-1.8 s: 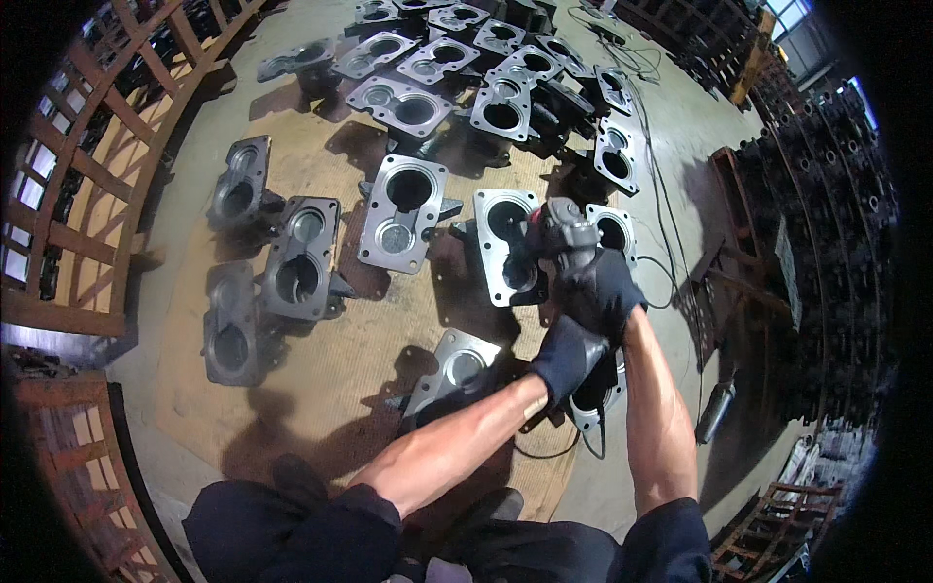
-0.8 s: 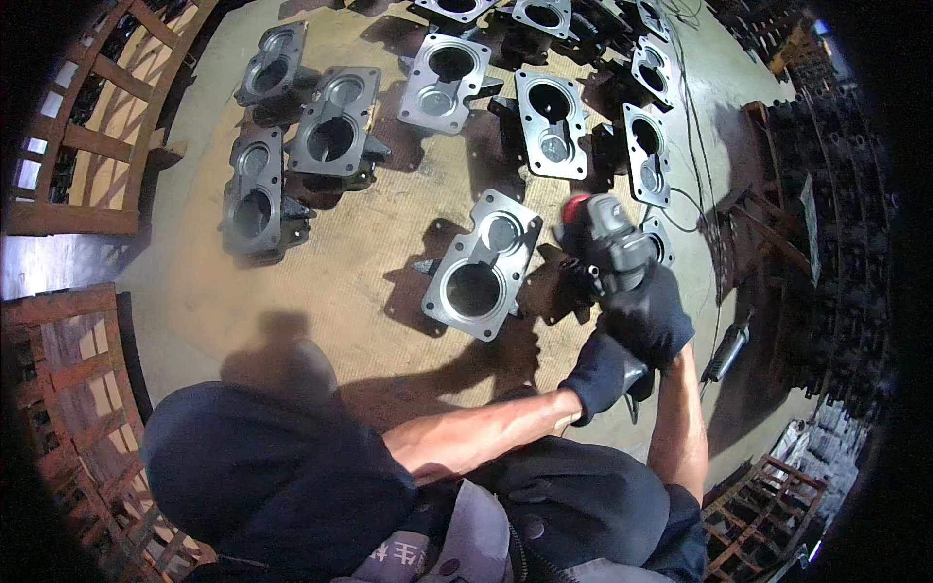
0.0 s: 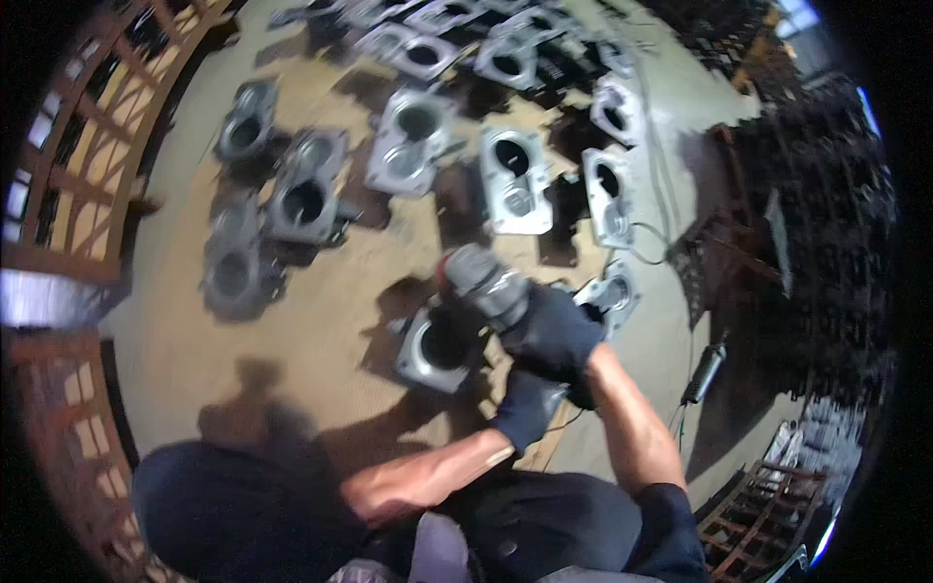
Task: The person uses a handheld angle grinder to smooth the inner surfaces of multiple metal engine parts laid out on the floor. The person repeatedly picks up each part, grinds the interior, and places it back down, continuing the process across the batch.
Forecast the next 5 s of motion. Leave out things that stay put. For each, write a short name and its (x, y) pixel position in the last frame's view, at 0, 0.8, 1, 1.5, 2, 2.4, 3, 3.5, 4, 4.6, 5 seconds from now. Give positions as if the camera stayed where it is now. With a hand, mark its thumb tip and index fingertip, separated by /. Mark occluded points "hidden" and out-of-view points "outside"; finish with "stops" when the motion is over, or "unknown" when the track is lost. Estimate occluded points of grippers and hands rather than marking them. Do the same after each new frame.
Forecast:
angle grinder with red collar: (507, 306) (528, 303) (521, 338) (500, 356) (495, 383) (499, 399) (503, 379) (544, 403) (535, 400) (554, 383) (549, 377)
left hand: (569, 366)/(580, 349) (558, 355)/(573, 341) (558, 386)/(569, 371) (573, 424)/(572, 411) (565, 445)/(572, 431) (569, 454)/(578, 441) (572, 431)/(583, 416) (581, 471)/(591, 455) (572, 463)/(581, 450) (577, 466)/(578, 448) (582, 455)/(583, 438)
right hand: (518, 344)/(527, 317) (517, 339)/(528, 315) (511, 377)/(519, 344) (495, 398)/(499, 363) (500, 421)/(502, 383) (502, 433)/(504, 394) (511, 411)/(515, 380) (536, 444)/(549, 408) (530, 437)/(541, 402) (535, 422)/(545, 387) (540, 410)/(550, 373)

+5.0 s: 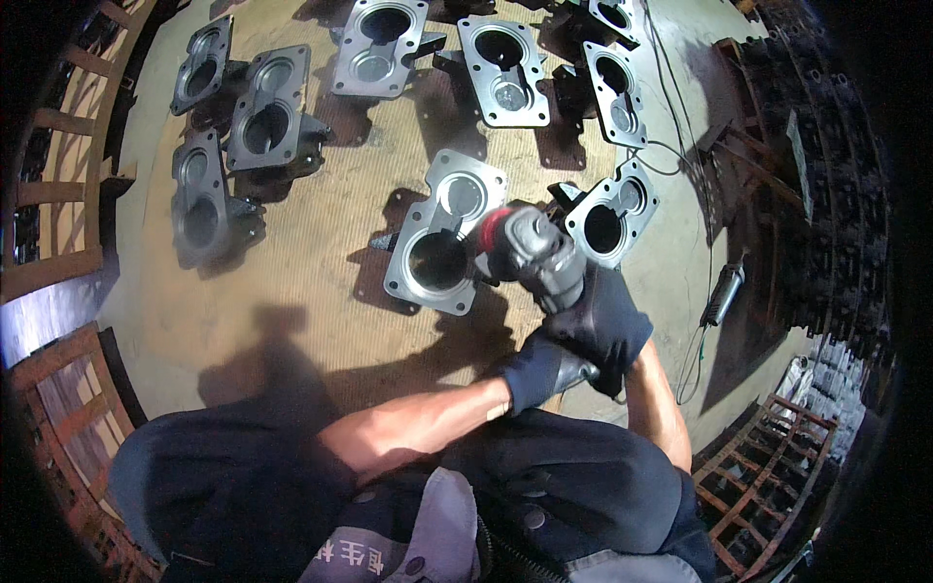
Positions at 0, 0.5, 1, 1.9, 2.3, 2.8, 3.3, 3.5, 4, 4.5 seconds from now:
angle grinder with red collar: (560, 280) (568, 288) (559, 288) (561, 275) (632, 269) (632, 283) (549, 305) (530, 287) (502, 238) (480, 170)
metal engine casting with two bores: (448, 233) (448, 233) (448, 233) (448, 233) (459, 227) (425, 227) (395, 230) stops
left hand: (603, 371)/(602, 349) (597, 374)/(598, 347) (601, 379)/(594, 356) (599, 370)/(591, 352) (527, 302)/(529, 282) (386, 181)/(358, 177) (310, 210)/(319, 211) (293, 224)/(304, 225) (282, 223)/(294, 225) (282, 216)/(295, 215)
right hand: (553, 320)/(561, 275) (549, 324)/(560, 273) (545, 315)/(551, 273) (545, 309)/(551, 270) (600, 295)/(608, 278) (602, 312)/(606, 292) (537, 350)/(548, 299) (517, 333)/(528, 284) (503, 285)/(511, 242) (478, 224)/(479, 188)

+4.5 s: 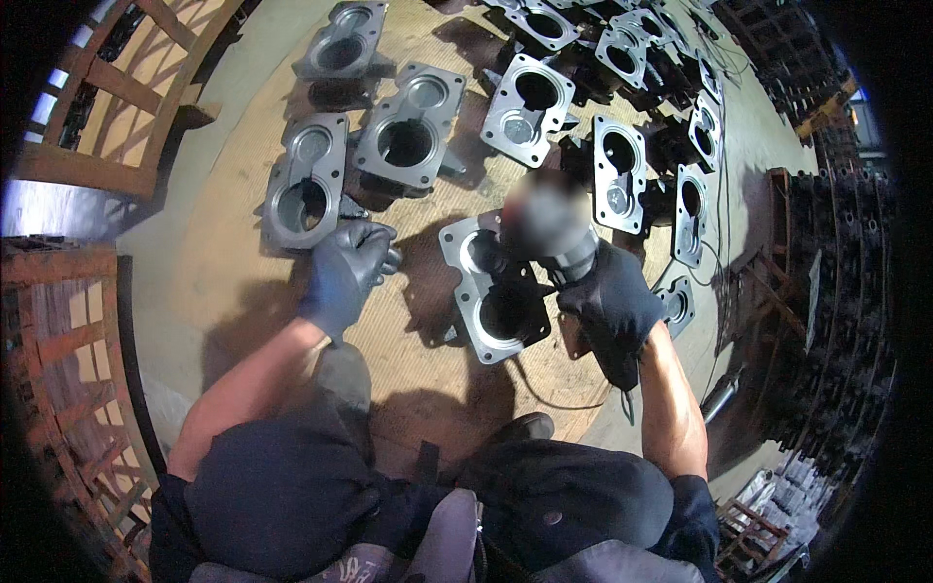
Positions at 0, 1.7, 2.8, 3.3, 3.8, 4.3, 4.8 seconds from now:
angle grinder with red collar: (571, 257) (547, 377) (647, 205) (623, 183) (583, 212) (555, 195) (557, 194)
left hand: (379, 235)/(388, 237) (368, 204)/(375, 208) (592, 305)/(576, 273) (658, 285)/(654, 271) (634, 291)/(640, 289) (614, 276)/(618, 275) (613, 266)/(617, 271)
right hand: (559, 302)/(563, 269) (547, 414)/(563, 372) (626, 241)/(630, 207) (611, 214)/(616, 186) (582, 236)/(587, 211) (551, 213)/(559, 188) (548, 216)/(555, 189)

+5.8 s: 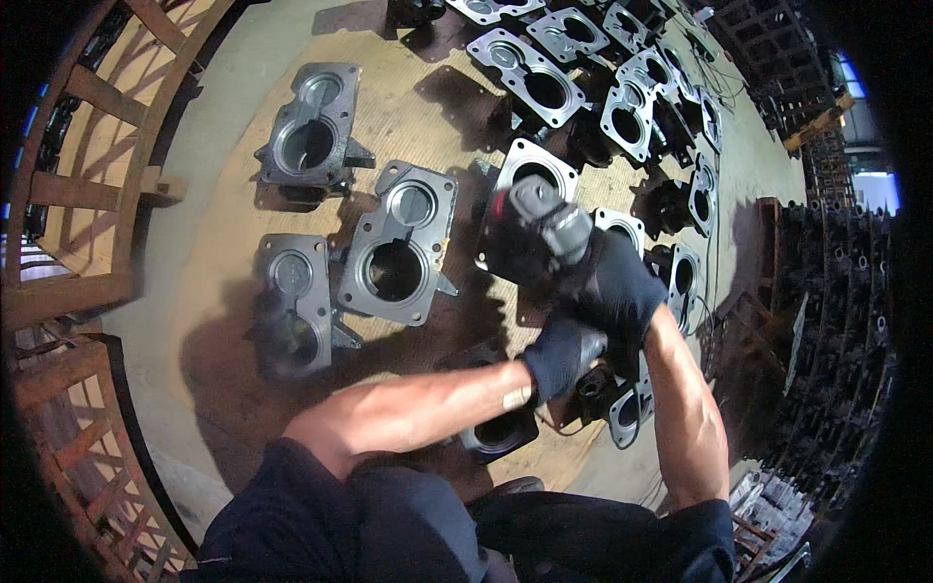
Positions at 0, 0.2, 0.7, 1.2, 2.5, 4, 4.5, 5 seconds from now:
angle grinder with red collar: (569, 238) (556, 275) (553, 256) (556, 242) (606, 187) (605, 211) (576, 309) (582, 283)
left hand: (613, 334)/(618, 318) (610, 340)/(612, 324) (608, 328)/(618, 319) (613, 333)/(623, 326) (627, 283)/(629, 280) (622, 299)/(618, 303) (607, 400)/(608, 401) (619, 376)/(618, 364)
right hand: (547, 287)/(555, 255) (541, 308)/(553, 279) (545, 299)/(556, 263) (556, 289)/(564, 258) (599, 226)/(604, 220) (590, 254)/(598, 244) (568, 356)/(573, 331) (570, 327)/(573, 302)

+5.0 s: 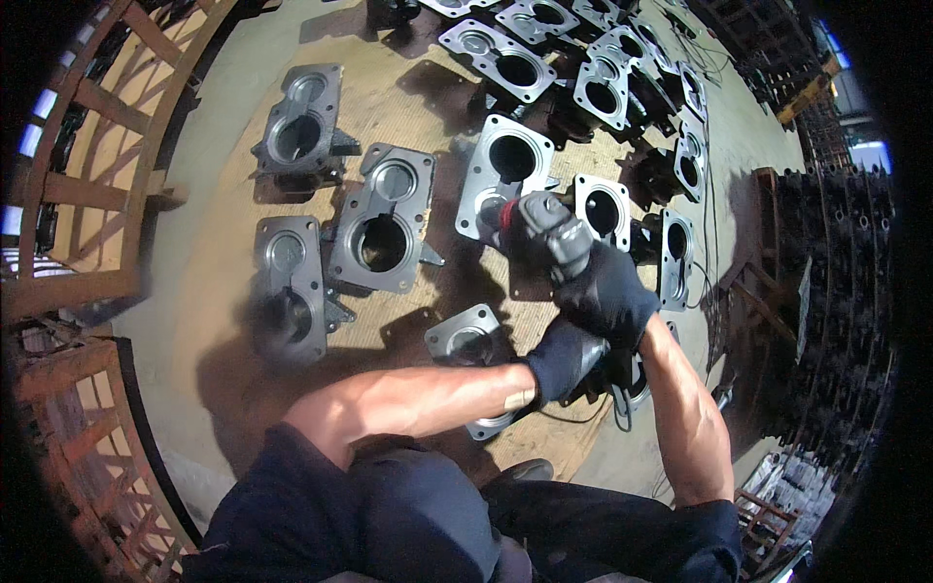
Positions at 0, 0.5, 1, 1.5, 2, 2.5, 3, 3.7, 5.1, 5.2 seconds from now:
angle grinder with red collar: (570, 248) (524, 225) (537, 199) (519, 239) (503, 193) (490, 266) (476, 276) (491, 182) (488, 296) (490, 281)
left hand: (618, 341)/(617, 330) (578, 316)/(586, 304) (599, 304)/(602, 288) (572, 335)/(574, 304) (561, 295)/(563, 283) (556, 354)/(561, 335) (548, 346)/(561, 337) (554, 285)/(560, 269) (552, 378)/(569, 362) (559, 360)/(575, 352)
right hand: (561, 290)/(562, 266) (516, 277)/(529, 246) (533, 246)/(544, 226) (500, 284)/(509, 253) (487, 245)/(495, 220) (478, 311)/(489, 273) (475, 312)/(484, 281) (483, 227)/(487, 206) (460, 347)/(477, 301) (472, 333)/(486, 287)

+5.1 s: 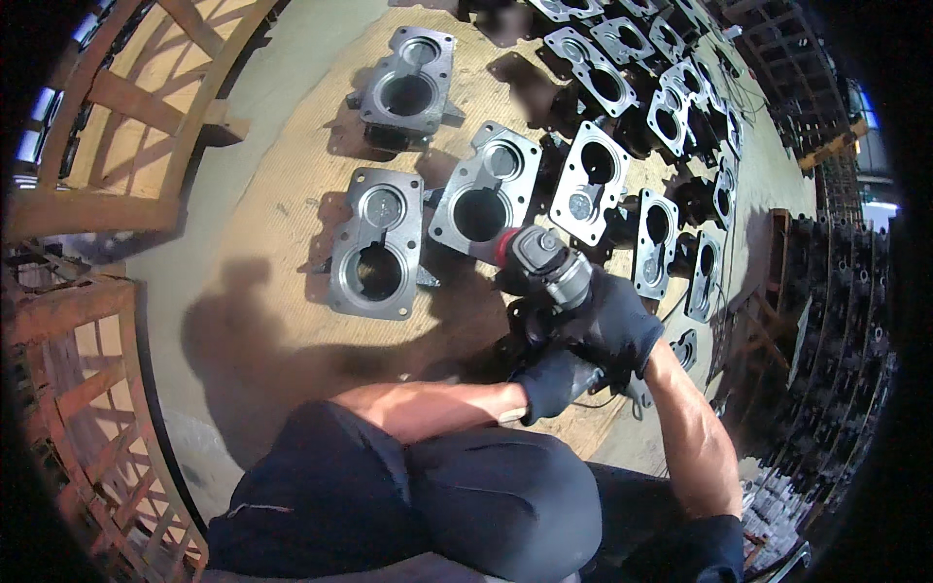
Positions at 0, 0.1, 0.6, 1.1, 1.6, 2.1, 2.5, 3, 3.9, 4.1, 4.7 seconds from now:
angle grinder with red collar: (569, 281) (568, 268) (685, 182) (659, 171) (589, 237) (558, 253) (502, 222) (536, 244) (514, 235) (538, 164) (533, 176)
left hand: (610, 362)/(623, 350) (612, 348)/(623, 343) (684, 288)/(664, 283) (673, 286)/(677, 249) (646, 301)/(649, 291) (633, 339)/(632, 328) (594, 299)/(593, 284) (626, 323)/(624, 319) (608, 297)/(601, 282) (611, 248)/(607, 234) (607, 242)/(604, 222)
right hand: (550, 323)/(561, 284) (560, 311)/(569, 273) (661, 229)/(663, 186) (647, 239)/(650, 225) (599, 287)/(595, 256) (567, 302)/(561, 253) (523, 271)/(517, 232) (543, 284)/(545, 246) (533, 267)/(526, 225) (537, 219)/(527, 185) (540, 221)/(536, 186)

